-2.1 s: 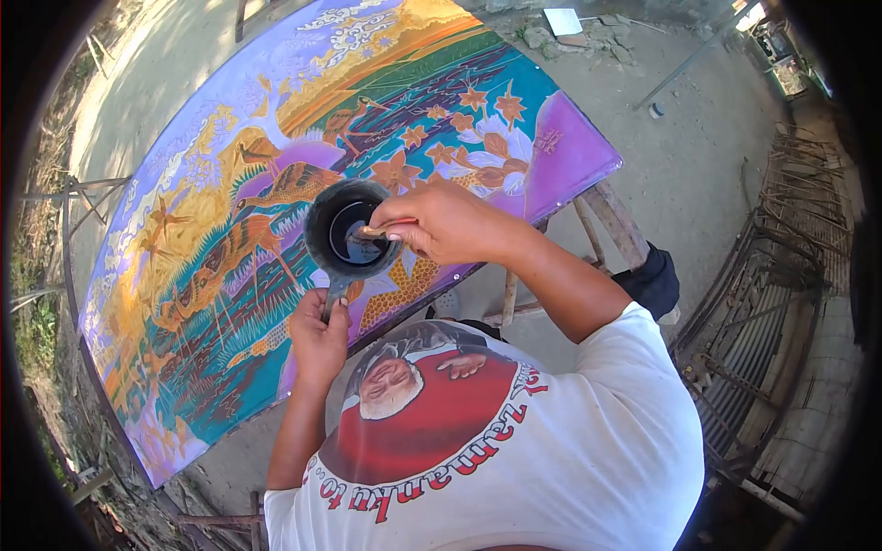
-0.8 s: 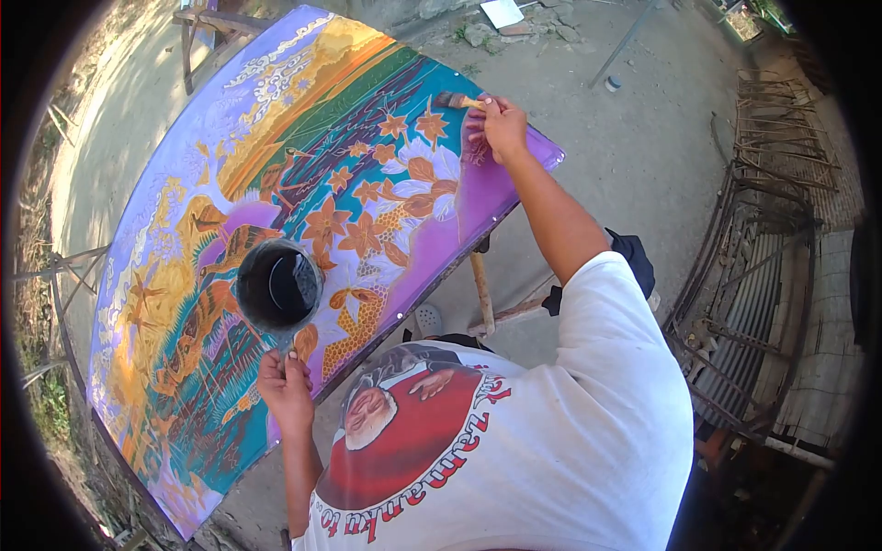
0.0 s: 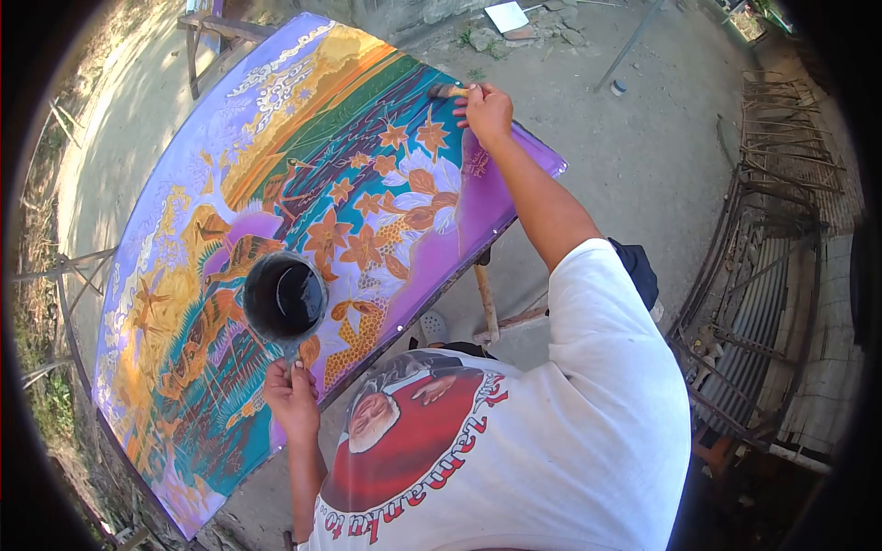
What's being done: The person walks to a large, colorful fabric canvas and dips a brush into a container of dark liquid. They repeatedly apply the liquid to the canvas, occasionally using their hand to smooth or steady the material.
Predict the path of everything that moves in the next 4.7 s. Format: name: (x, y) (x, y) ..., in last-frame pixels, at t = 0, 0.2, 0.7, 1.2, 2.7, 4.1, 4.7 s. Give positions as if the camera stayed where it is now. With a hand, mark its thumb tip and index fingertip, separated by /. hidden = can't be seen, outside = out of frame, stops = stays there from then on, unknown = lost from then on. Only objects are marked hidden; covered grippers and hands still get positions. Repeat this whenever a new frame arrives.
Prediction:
dark gray plastic dipper with handle: (285, 298) (285, 298) (286, 300) (283, 312) (273, 337) (254, 364) (268, 361)
wooden-handled paintbrush: (456, 92) (441, 102) (462, 135) (479, 144) (391, 186) (340, 203) (279, 401)
left hand: (297, 359)/(297, 361) (297, 359)/(298, 362) (296, 362)/(295, 364) (293, 372)/(294, 374) (286, 394)/(289, 396) (269, 417)/(272, 418) (278, 414)/(279, 415)
right hand: (471, 84)/(463, 86) (452, 94)/(442, 97) (491, 120)/(480, 123) (506, 134)/(495, 135) (401, 179)/(392, 179) (349, 196)/(345, 193) (288, 399)/(280, 394)

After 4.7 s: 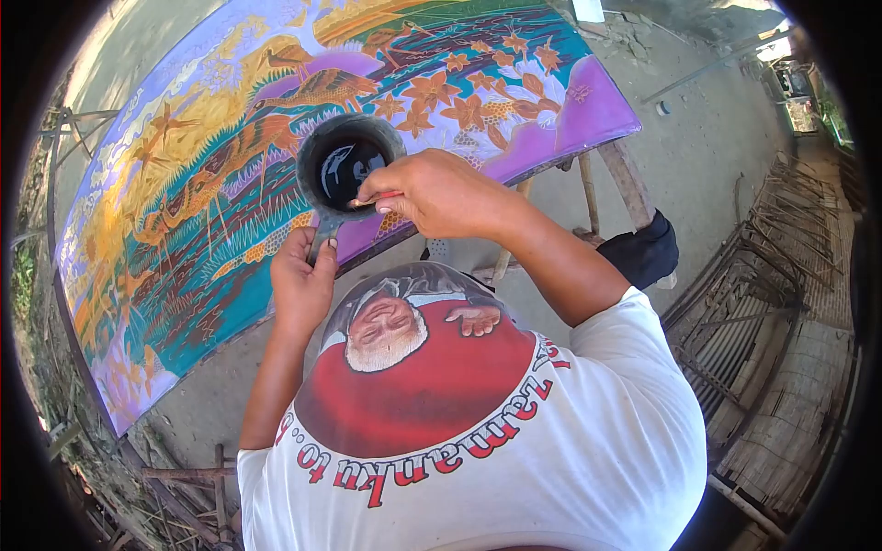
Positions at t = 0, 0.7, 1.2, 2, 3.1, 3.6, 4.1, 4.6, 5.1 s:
dark gray plastic dipper with handle: (350, 165) (277, 198) (277, 203) (273, 205) (226, 252) (217, 258) (215, 262) (222, 258) (222, 252)
wooden-handled paintbrush: (367, 200) (474, 124) (455, 130) (436, 145) (424, 122) (417, 106) (419, 104) (376, 117) (393, 99)
left hand: (330, 237)/(328, 241) (271, 269)/(273, 273) (270, 272)/(274, 274) (267, 274)/(270, 278) (229, 315)/(232, 315) (223, 320)/(227, 319) (221, 322)/(225, 321) (226, 320)/(230, 322) (226, 316)/(230, 316)
right hand: (384, 197)/(372, 192) (493, 121)/(481, 117) (478, 129)/(466, 127) (457, 143)/(444, 140) (442, 116)/(434, 111) (439, 98)/(436, 97) (424, 103)/(420, 102) (385, 103)/(389, 104) (399, 90)/(401, 90)

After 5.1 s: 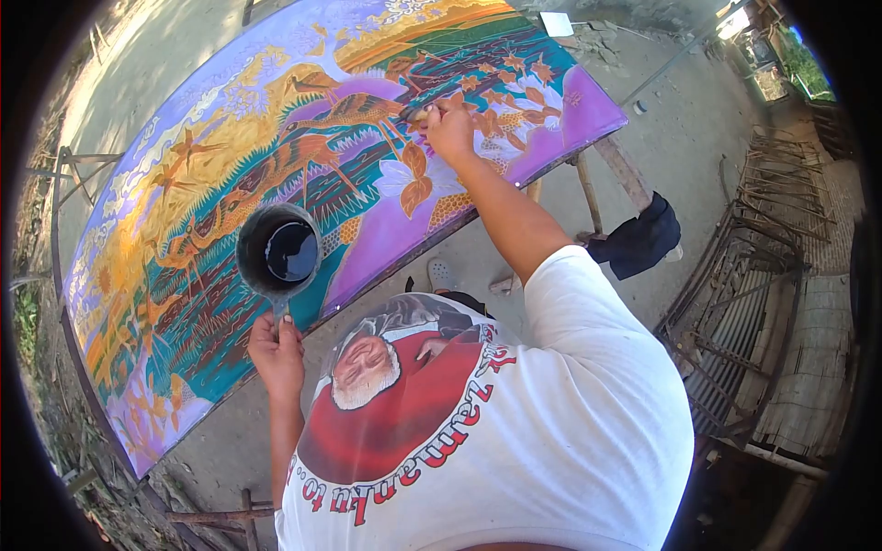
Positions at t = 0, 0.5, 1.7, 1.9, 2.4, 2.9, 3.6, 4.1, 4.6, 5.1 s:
dark gray plastic dipper with handle: (280, 249) (296, 235) (312, 223) (294, 235) (272, 257) (267, 265) (252, 283) (248, 307) (289, 298) (324, 287)
wooden-handled paintbrush: (423, 114) (446, 101) (455, 124) (433, 138) (417, 154) (383, 180) (388, 205) (376, 203) (501, 103) (488, 109)
left hand: (285, 314)/(287, 315) (300, 300)/(301, 303) (312, 287)/(314, 291) (299, 298)/(301, 301) (282, 319)/(283, 317) (276, 325)/(281, 329) (266, 341)/(269, 344) (270, 362)/(276, 370) (311, 357)/(317, 365) (345, 349)/(350, 358)
right hand: (429, 106)/(428, 107) (455, 92)/(457, 94) (469, 113)/(458, 112) (454, 130)/(443, 132) (433, 144)/(424, 147) (406, 163)/(395, 166) (393, 202)/(392, 200) (376, 202)/(377, 201) (507, 100)/(504, 101) (493, 103)/(493, 104)

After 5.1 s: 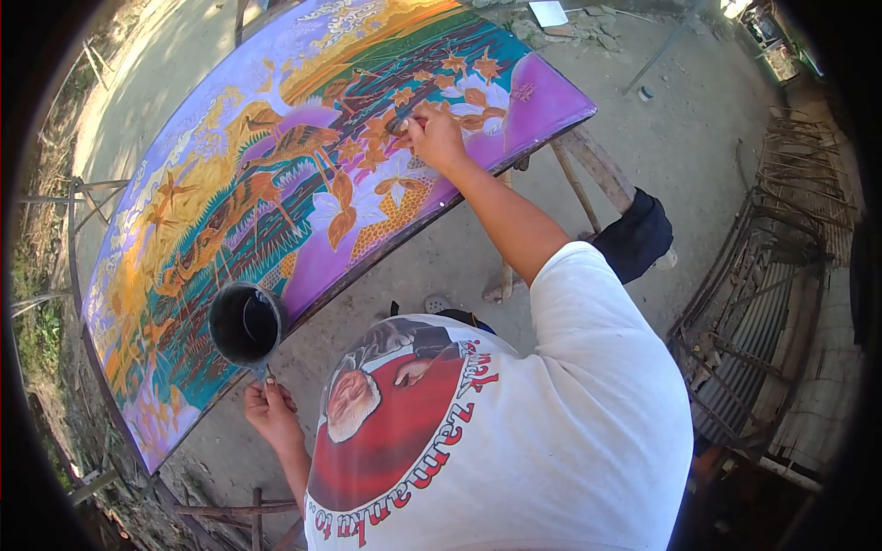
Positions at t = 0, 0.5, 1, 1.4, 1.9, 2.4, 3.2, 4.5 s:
dark gray plastic dipper with handle: (248, 324) (264, 313) (285, 336) (300, 338) (281, 356) (260, 419) (251, 467) (256, 437)
wooden-handled paintbrush: (405, 125) (443, 100) (358, 135) (315, 357) (286, 286) (312, 148) (284, 163) (262, 176)
left hand: (266, 376)/(272, 384) (285, 367)/(289, 373) (310, 393)/(312, 395) (333, 396)/(334, 399) (317, 405)/(318, 407) (293, 456)/(298, 456) (280, 495)/(285, 497) (285, 465)/(289, 467)
right hand: (407, 118)/(412, 118) (447, 92)/(448, 92) (385, 111)/(371, 118) (325, 348)/(313, 350) (302, 244)/(294, 262) (327, 133)/(319, 134) (280, 163)/(283, 160) (262, 166)/(261, 170)

